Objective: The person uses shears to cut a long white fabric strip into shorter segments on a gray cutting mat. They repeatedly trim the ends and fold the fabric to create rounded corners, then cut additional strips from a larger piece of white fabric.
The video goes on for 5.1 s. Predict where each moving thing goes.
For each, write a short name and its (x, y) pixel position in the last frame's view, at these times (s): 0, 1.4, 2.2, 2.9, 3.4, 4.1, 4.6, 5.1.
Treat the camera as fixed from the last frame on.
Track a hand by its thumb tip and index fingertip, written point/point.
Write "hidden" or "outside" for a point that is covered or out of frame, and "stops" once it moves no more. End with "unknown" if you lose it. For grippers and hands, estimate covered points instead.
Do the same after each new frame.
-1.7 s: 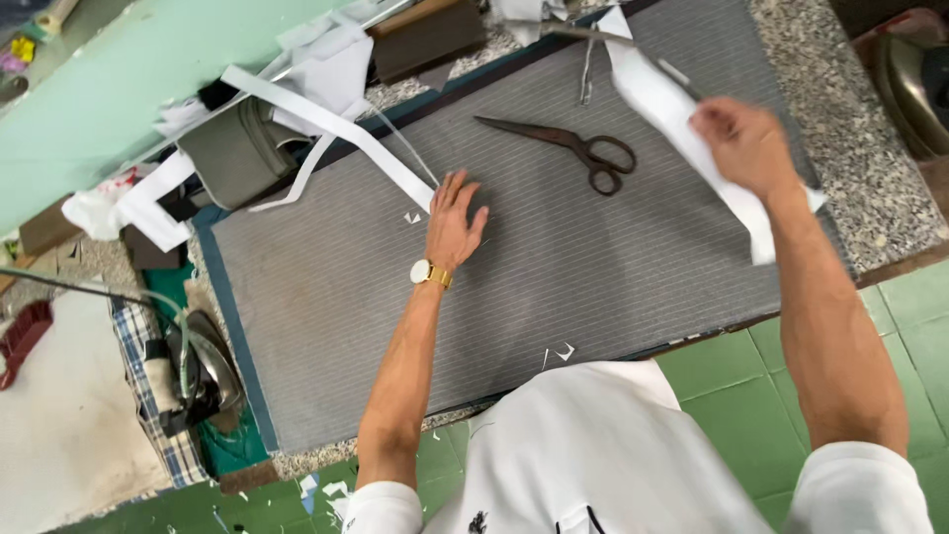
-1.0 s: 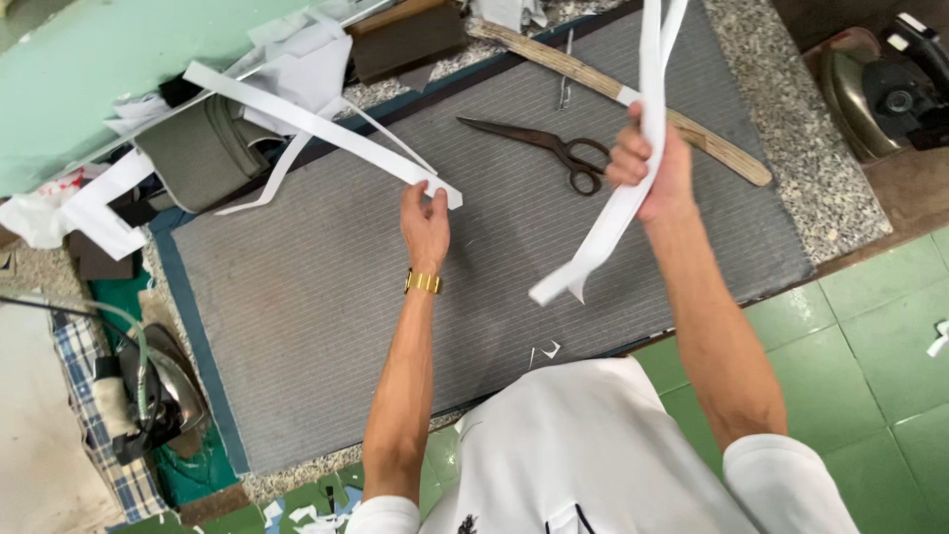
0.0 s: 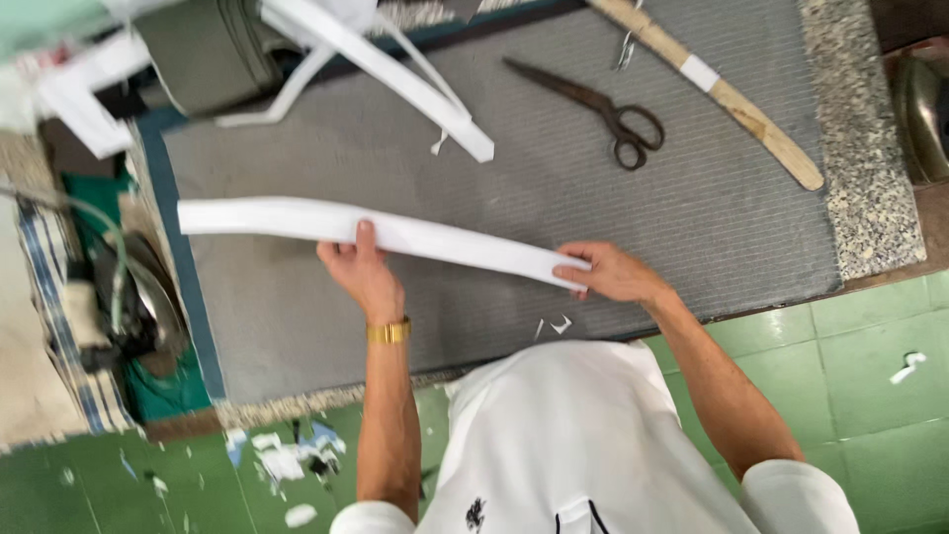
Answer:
large dark metal shears: (601, 105) (610, 111) (698, 266) (693, 262) (688, 260) stops
long wide white fabric strip: (389, 233) (448, 224) (477, 224) (477, 224) (464, 224) (460, 223) (458, 224) (473, 224)
left hand: (361, 225)/(334, 225) (573, 244)/(531, 231) (566, 237)/(530, 226) (566, 238)/(522, 226) (569, 237)/(511, 226) (569, 239)/(523, 236) stops
right hand: (556, 272)/(549, 266) (642, 155)/(628, 122) (750, 293)/(717, 272) (742, 291)/(712, 265) stops

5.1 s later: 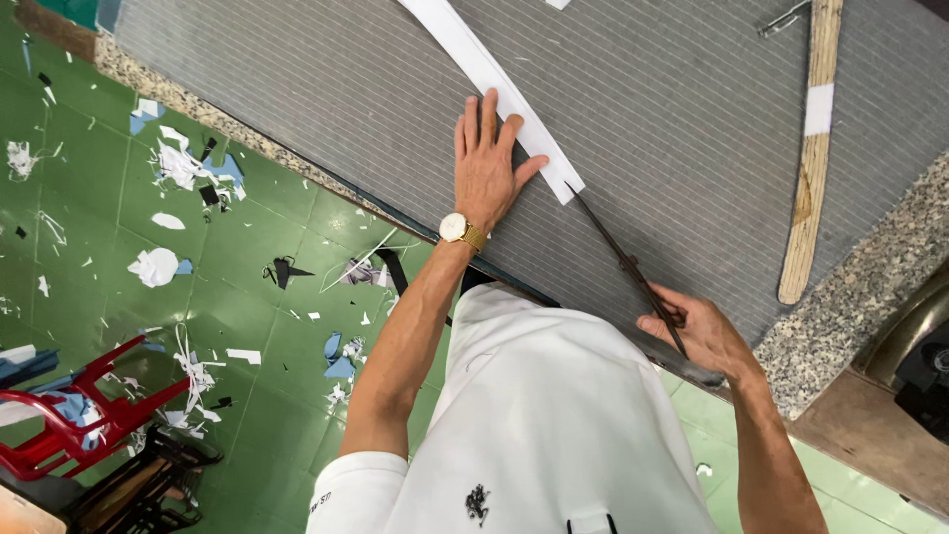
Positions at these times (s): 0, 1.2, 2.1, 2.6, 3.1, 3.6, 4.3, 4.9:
large dark metal shears: (629, 264) (647, 275) (628, 263) (632, 260) (650, 274) (625, 256) stops
long wide white fabric strip: (474, 59) (492, 81) stops
left hand: (549, 159)/(518, 125) (565, 177)/(518, 125) stops
right hand: (641, 320)/(647, 282) (665, 327)/(651, 304) (644, 312)/(631, 290) (652, 306)/(635, 287) (673, 320)/(653, 303) (637, 306)/(634, 287) (626, 303)/(628, 279) (625, 302)/(629, 277)

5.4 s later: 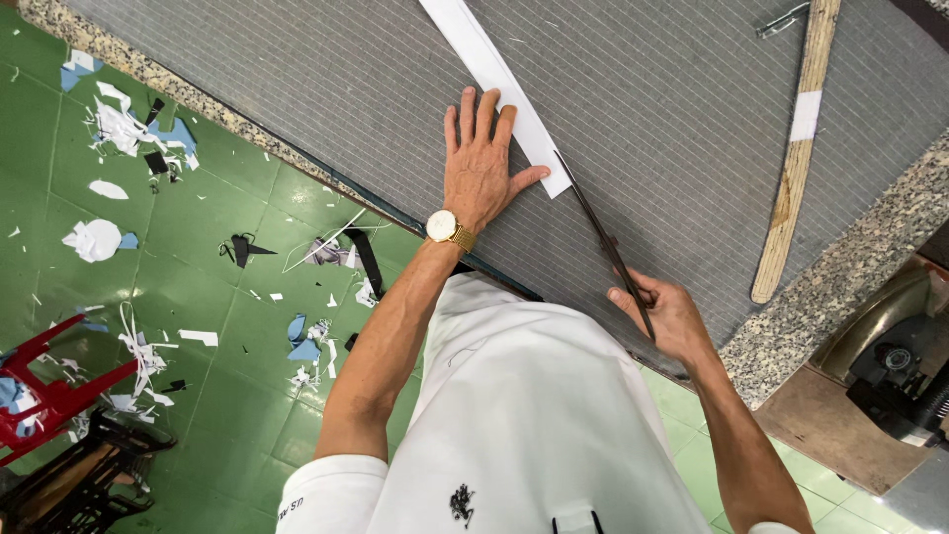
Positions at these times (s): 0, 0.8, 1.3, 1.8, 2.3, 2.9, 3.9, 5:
large dark metal shears: (609, 245) (605, 236) (605, 235) (608, 233) (606, 233) (594, 216) (580, 194) (569, 179)
long wide white fabric strip: (483, 61) (469, 40) (461, 31) (469, 40) (474, 47) (473, 49) (472, 48) (467, 44)
left hand: (556, 171)/(511, 111) (539, 148)/(513, 109) (529, 141)/(508, 110) (531, 141)/(497, 101) (531, 138)/(492, 98) (532, 138)/(491, 99) (527, 138)/(491, 100) (482, 124)/(487, 97)
right hand: (611, 292)/(614, 270) (611, 287)/(612, 263) (612, 284)/(615, 261) (613, 282)/(614, 256) (613, 279)/(612, 259) (600, 262)/(601, 243) (584, 241)/(590, 224) (572, 230)/(577, 210)

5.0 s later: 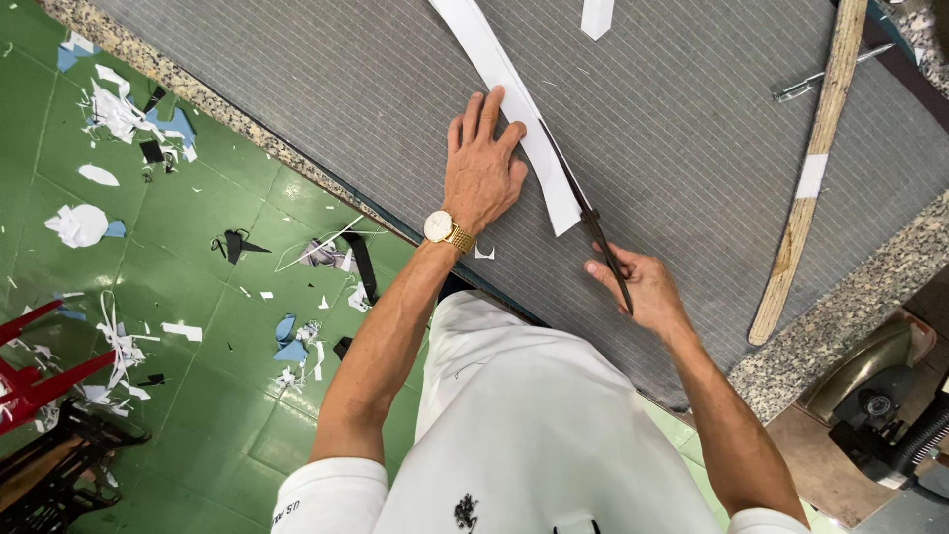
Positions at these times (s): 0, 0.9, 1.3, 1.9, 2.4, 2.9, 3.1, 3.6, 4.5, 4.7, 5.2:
large dark metal shears: (590, 218) (591, 216) (586, 203) (584, 197) (580, 188) (570, 174) (570, 173) (559, 151) stops
long wide white fabric strip: (504, 85) (478, 44) (485, 51) (487, 56) (487, 53) (489, 53) (486, 51) (483, 48) (455, 11) stops
left hand: (511, 160)/(518, 136) (519, 121)/(501, 92) (518, 119)/(493, 92) (518, 119)/(492, 95) (518, 119)/(492, 93) (518, 117)/(492, 92) (520, 120)/(493, 92) (518, 110)/(493, 90) (486, 72)/(471, 25) stops
right hand: (590, 269)/(594, 247) (601, 264)/(602, 249) (592, 250)/(588, 237) (587, 244)/(588, 229) (585, 234)/(584, 223) (570, 220)/(574, 202) (570, 220)/(581, 210) (553, 198)/(562, 189) (565, 203)/(574, 194) stops

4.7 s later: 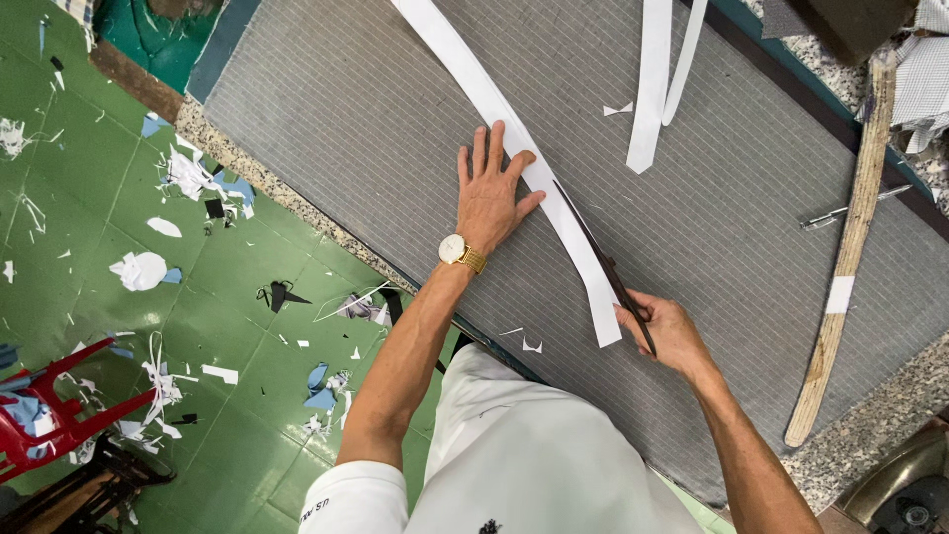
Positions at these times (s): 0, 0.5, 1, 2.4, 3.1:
large dark metal shears: (608, 264) (608, 264) (604, 260) (584, 226) (575, 212)
right hand: (612, 310)/(617, 297) (613, 310)/(617, 298) (606, 306)/(611, 293) (579, 266)/(586, 262) (574, 254)/(582, 251)

